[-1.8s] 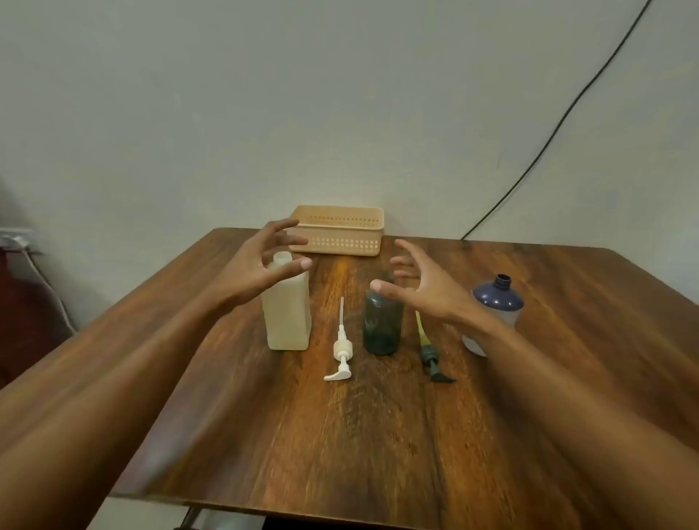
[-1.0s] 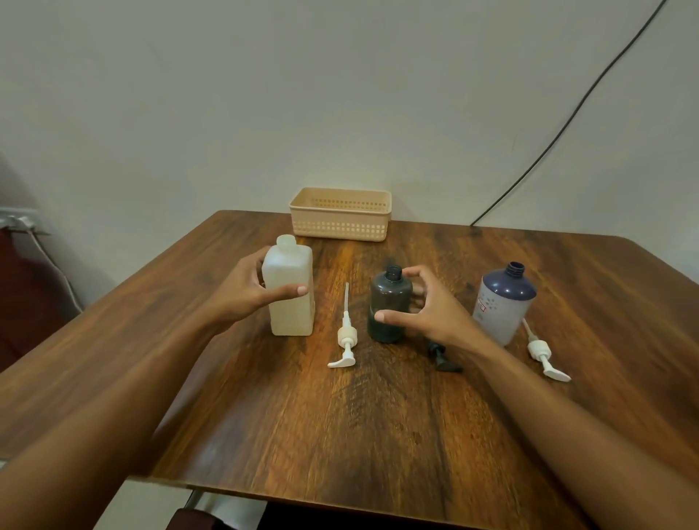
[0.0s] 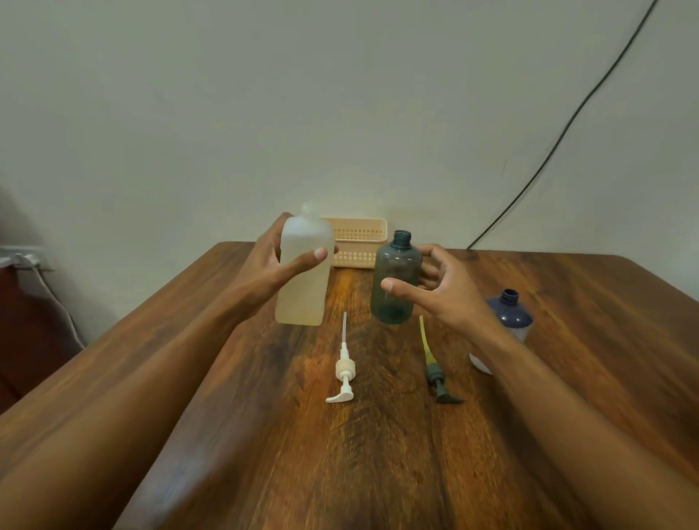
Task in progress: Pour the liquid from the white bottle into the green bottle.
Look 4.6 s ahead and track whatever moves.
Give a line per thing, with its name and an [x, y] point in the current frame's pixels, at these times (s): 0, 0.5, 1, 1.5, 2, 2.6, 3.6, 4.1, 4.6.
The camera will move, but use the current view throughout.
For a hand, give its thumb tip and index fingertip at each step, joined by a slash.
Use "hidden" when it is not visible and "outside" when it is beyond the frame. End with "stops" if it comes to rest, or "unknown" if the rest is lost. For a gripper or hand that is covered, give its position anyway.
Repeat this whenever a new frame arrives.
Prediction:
white translucent rectangular bottle: [305, 268] [316, 273] [325, 277] [330, 283] [331, 283] [335, 269] [342, 257] stops
dark green bottle: [396, 280] [385, 277] [396, 283] [408, 287] [410, 290] [414, 288] [419, 286] stops
left hand: [324, 249]/[314, 220] [337, 260]/[335, 229] [349, 265]/[353, 231] [354, 277]/[356, 242] [359, 280]/[360, 248] [364, 274]/[368, 242] [374, 268]/[377, 235] [371, 267]/[378, 235] [378, 268]/[381, 234]
right hand: [387, 285]/[402, 252] [382, 283]/[387, 246] [393, 286]/[391, 250] [403, 289]/[397, 251] [406, 291]/[403, 254] [413, 292]/[411, 253] [420, 290]/[419, 249] stops

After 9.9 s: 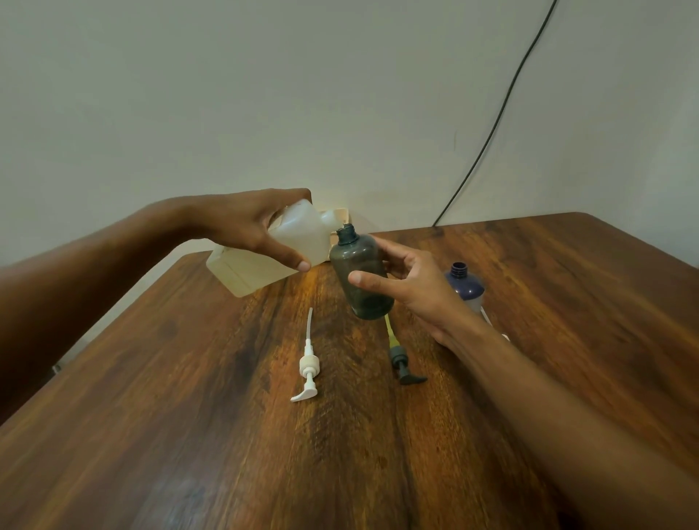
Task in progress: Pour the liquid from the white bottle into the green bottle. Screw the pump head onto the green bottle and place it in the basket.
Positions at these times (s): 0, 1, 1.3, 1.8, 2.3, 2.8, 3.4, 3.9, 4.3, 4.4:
white translucent rectangular bottle: [271, 249] [257, 277] [250, 283] [248, 296] [248, 316] [239, 320] [230, 318] stops
dark green bottle: [362, 274] [347, 275] [349, 278] [351, 281] [350, 285] [350, 285] [337, 271] [339, 271] [328, 275] [329, 277]
left hand: [300, 261]/[314, 222] [285, 275]/[287, 237] [272, 274]/[268, 237] [268, 288]/[260, 250] [265, 306]/[253, 277] [258, 310]/[247, 273] [350, 300]/[325, 230] [356, 286]/[327, 238] [347, 286]/[317, 242] [347, 288]/[318, 244]
right hand: [354, 276]/[359, 238] [344, 279]/[349, 242] [346, 282]/[352, 245] [347, 285]/[354, 249] [344, 292]/[353, 254] [342, 292]/[354, 254] [333, 276]/[345, 236] [356, 273]/[357, 237] [406, 349]/[372, 338] [406, 351]/[370, 345]

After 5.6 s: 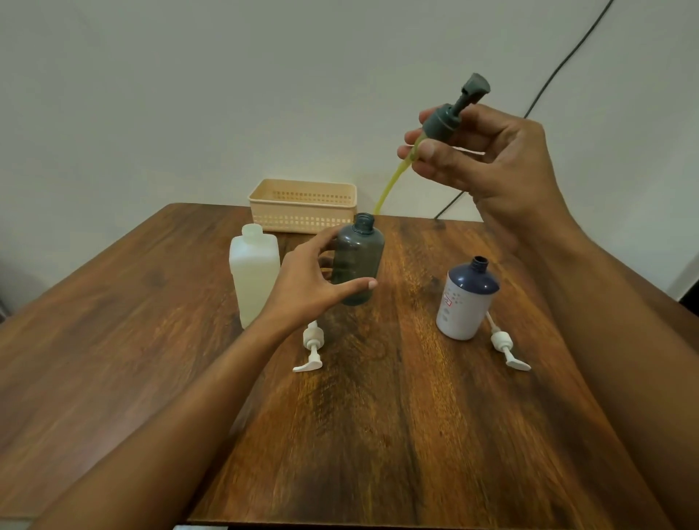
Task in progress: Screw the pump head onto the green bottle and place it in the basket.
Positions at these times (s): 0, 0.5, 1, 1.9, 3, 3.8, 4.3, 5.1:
dark green bottle: [357, 262] [361, 263] [364, 263] [367, 257] [375, 253] [380, 253] [385, 251] [371, 224]
dark green pump head with yellow tube: [441, 123] [394, 171] [377, 211] [380, 202] [393, 199] [399, 196] [408, 192] [385, 160]
left hand: [374, 277]/[347, 223] [377, 278]/[353, 221] [382, 278]/[355, 220] [387, 269]/[360, 216] [393, 264]/[369, 211] [401, 266]/[377, 212] [404, 264]/[379, 203] [394, 237]/[359, 184]
right hand: [424, 149]/[428, 123] [388, 195]/[387, 171] [376, 226]/[371, 203] [376, 208]/[377, 198] [384, 198]/[372, 191] [371, 194]/[379, 180] [370, 192]/[379, 194] [370, 172]/[369, 164]

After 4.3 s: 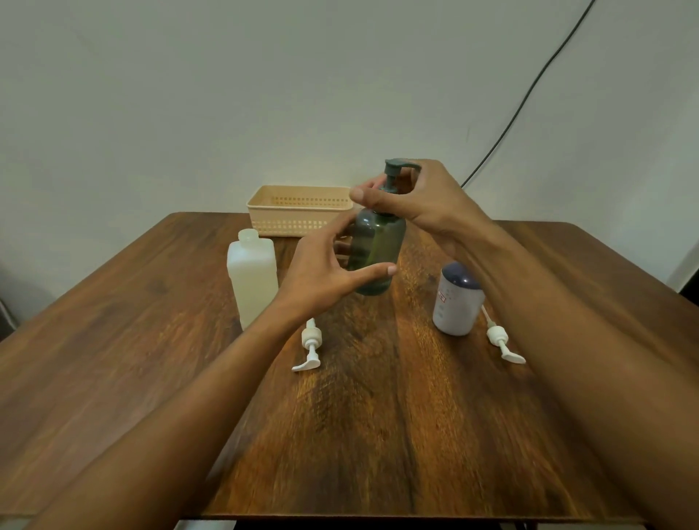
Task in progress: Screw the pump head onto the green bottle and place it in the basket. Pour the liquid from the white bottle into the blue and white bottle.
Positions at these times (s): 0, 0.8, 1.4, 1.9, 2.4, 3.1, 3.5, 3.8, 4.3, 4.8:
dark green bottle: [376, 250] [360, 223] [290, 123] [275, 160] [272, 188] [275, 193] stops
dark green pump head with yellow tube: [387, 191] [366, 165] [298, 70] [279, 129] [274, 166] [274, 172] stops
left hand: [394, 261]/[369, 204] [383, 236]/[349, 186] [306, 113]/[294, 102] [280, 154]/[270, 146] [275, 185]/[268, 174] [276, 189]/[264, 173] [272, 170]/[256, 145] [294, 174]/[283, 141] [313, 203]/[307, 164] [269, 252]/[252, 221]
right hand: [358, 193]/[368, 195] [358, 174]/[358, 167] [290, 75]/[296, 79] [271, 136]/[280, 134] [270, 173]/[274, 171] [271, 177]/[280, 174] [295, 158]/[307, 154] [316, 144]/[322, 136] [376, 170]/[370, 152] [473, 228]/[463, 214]

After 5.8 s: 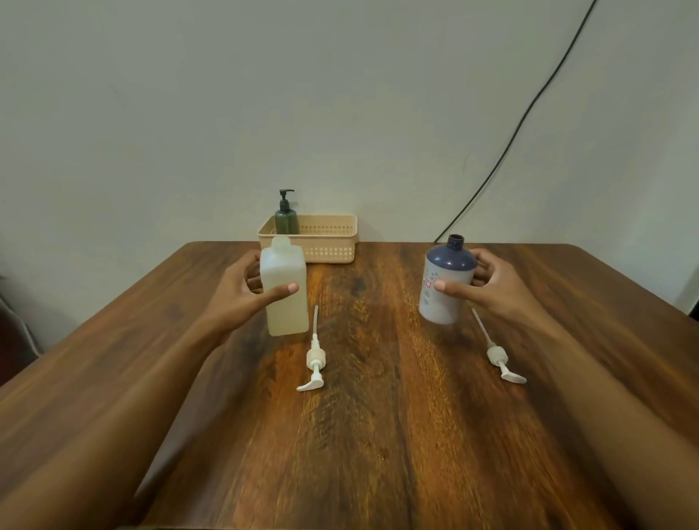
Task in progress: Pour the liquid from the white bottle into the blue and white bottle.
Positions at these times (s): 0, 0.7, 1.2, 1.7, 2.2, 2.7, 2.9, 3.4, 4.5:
white translucent rectangular bottle: [285, 288] [328, 258] [335, 261] [335, 265] [340, 270] [340, 268] [341, 267] [339, 262] [338, 260]
blue and white bottle: [447, 282] [415, 274] [408, 280] [407, 289] [413, 294] [413, 297] stops
left hand: [293, 285]/[280, 251] [346, 249]/[337, 216] [355, 259]/[353, 226] [357, 268]/[359, 232] [365, 276]/[366, 240] [369, 276]/[368, 243] [370, 276]/[368, 242] [369, 273]/[369, 234] [363, 270]/[371, 229]
right hand: [442, 286]/[451, 256] [411, 275]/[416, 245] [405, 281]/[404, 247] [404, 290]/[402, 253] [409, 295]/[407, 260] [407, 301]/[410, 265] stops

